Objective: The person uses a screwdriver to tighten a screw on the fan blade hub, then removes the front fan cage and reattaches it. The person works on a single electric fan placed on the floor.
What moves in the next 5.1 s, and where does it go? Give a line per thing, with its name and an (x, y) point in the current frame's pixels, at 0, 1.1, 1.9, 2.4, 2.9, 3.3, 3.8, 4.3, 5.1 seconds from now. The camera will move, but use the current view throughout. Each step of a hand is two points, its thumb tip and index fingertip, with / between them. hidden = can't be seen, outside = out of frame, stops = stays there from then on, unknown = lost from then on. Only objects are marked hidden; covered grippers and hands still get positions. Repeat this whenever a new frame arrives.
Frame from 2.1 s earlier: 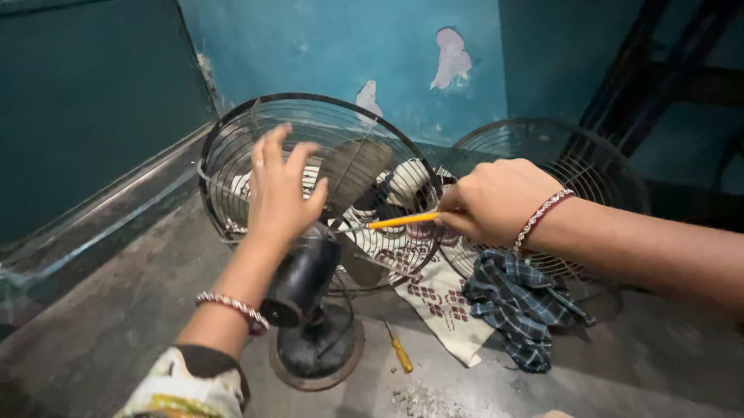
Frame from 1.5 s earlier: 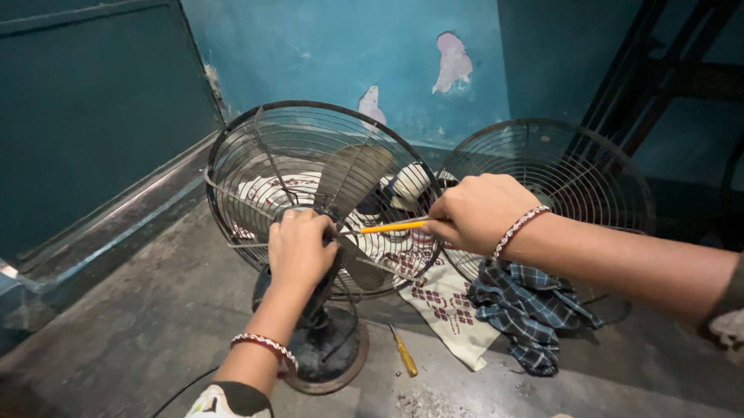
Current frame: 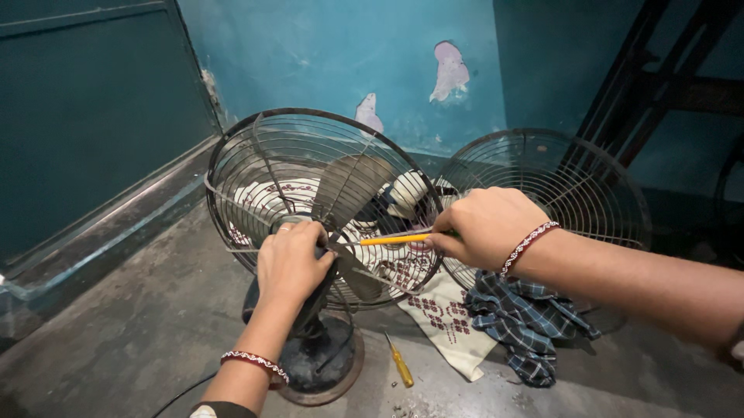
long yellow screwdriver with green handle: (409, 238) (409, 238) (411, 236) (412, 232) (409, 229) (420, 224) (418, 212) (412, 213) (407, 212)
right hand: (429, 247)/(444, 238) (432, 243)/(442, 236) (434, 238)/(446, 240) (434, 237)/(440, 232) (434, 234)/(428, 223) (459, 223)/(457, 212) (456, 212)/(449, 193) (458, 219)/(436, 195) (435, 201)/(450, 190)

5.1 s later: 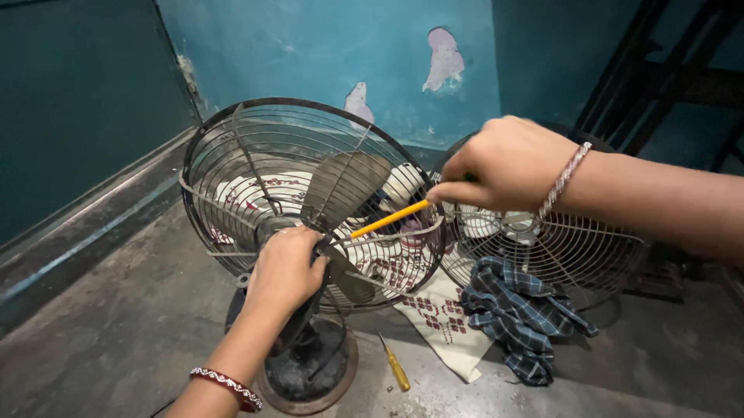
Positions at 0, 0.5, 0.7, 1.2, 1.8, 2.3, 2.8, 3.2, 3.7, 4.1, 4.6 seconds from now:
long yellow screwdriver with green handle: (402, 212) (401, 220) (402, 218) (405, 226) (369, 238) (395, 212) (405, 216) (403, 213) (387, 218) (402, 221) (393, 220)
right hand: (434, 201)/(448, 187) (424, 196)/(460, 214) (432, 217)/(428, 202) (441, 214)/(458, 230) (412, 239)/(438, 226) (417, 216)/(416, 196) (435, 206)/(437, 203) (433, 206)/(450, 197) (427, 230)/(426, 199) (436, 219)/(450, 209) (447, 217)/(421, 190)

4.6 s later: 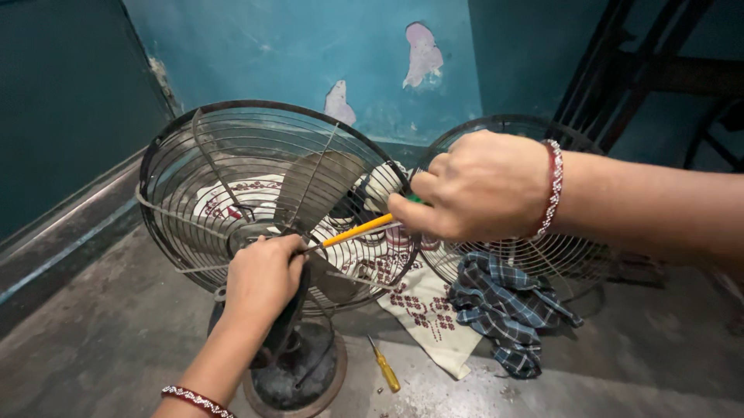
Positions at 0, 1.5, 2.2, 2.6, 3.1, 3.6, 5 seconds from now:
long yellow screwdriver with green handle: (372, 224) (371, 212) (371, 230) (382, 223) (369, 225) (345, 128) (292, 143)
right hand: (427, 219)/(399, 192) (419, 197)/(383, 194) (432, 218)/(390, 203) (411, 230)/(434, 196) (398, 230)/(419, 198) (403, 136)/(434, 138) (336, 178)/(372, 149)

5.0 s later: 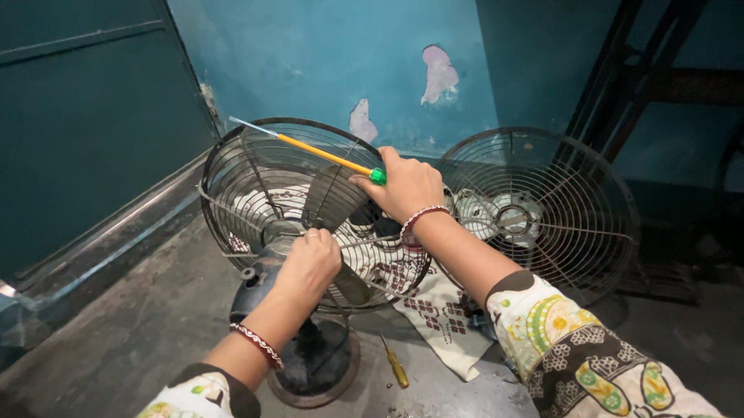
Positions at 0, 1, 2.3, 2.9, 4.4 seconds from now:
long yellow screwdriver with green handle: (316, 152) (318, 153) (399, 252) (397, 259) (395, 236)
left hand: (324, 258)/(322, 251) (307, 249)/(310, 247) (315, 261)/(304, 241) (316, 259)/(305, 248) (315, 263)/(303, 230)
right hand: (352, 181)/(384, 156) (350, 181)/(385, 163) (427, 268)/(425, 250) (431, 266)/(424, 263) (427, 247)/(423, 232)

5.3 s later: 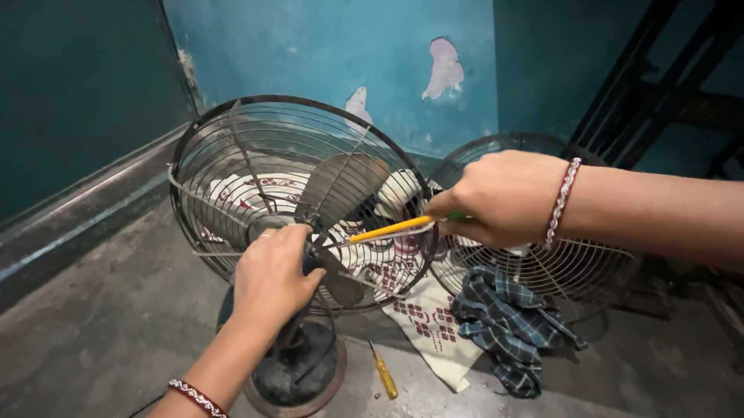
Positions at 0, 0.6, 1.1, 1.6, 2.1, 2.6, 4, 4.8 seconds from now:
long yellow screwdriver with green handle: (402, 226) (409, 228) (412, 219) (419, 213) (419, 212) (419, 209) (415, 210) (409, 212)
left hand: (322, 272)/(309, 234) (352, 255)/(361, 228) (360, 241)/(367, 231) (399, 229)/(404, 220) (395, 230)/(398, 219) (406, 226)/(413, 214) (394, 226)/(399, 214) (399, 229)/(407, 224)
right hand: (451, 236)/(435, 222) (456, 234)/(444, 219) (455, 218)/(448, 203) (456, 220)/(443, 198) (452, 198)/(454, 196) (444, 180)/(455, 192) (445, 201)/(447, 186) (431, 201)/(430, 191)

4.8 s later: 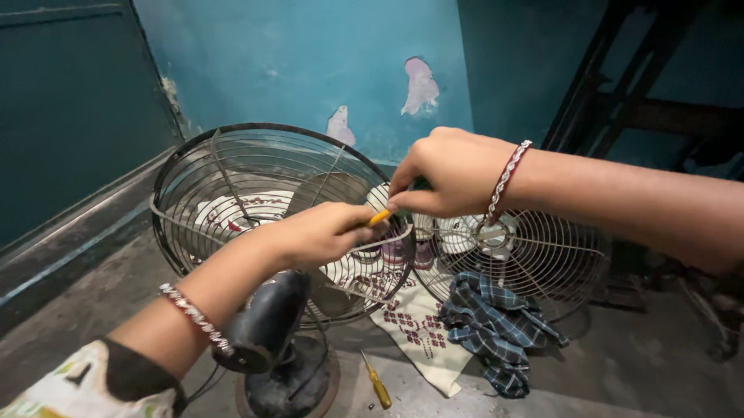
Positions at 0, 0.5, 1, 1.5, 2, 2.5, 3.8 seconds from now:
left hand: (374, 235)/(382, 230) (362, 230)/(369, 220) (365, 228)/(369, 220) (368, 229)/(369, 221) (366, 234)/(372, 225) (362, 244)/(363, 233) (303, 267)/(299, 256)
right hand: (397, 206)/(397, 198) (392, 199)/(407, 194) (403, 199)/(413, 202) (393, 194)/(417, 208) (399, 203)/(424, 212) (398, 218)/(408, 217) (420, 219)/(429, 207)

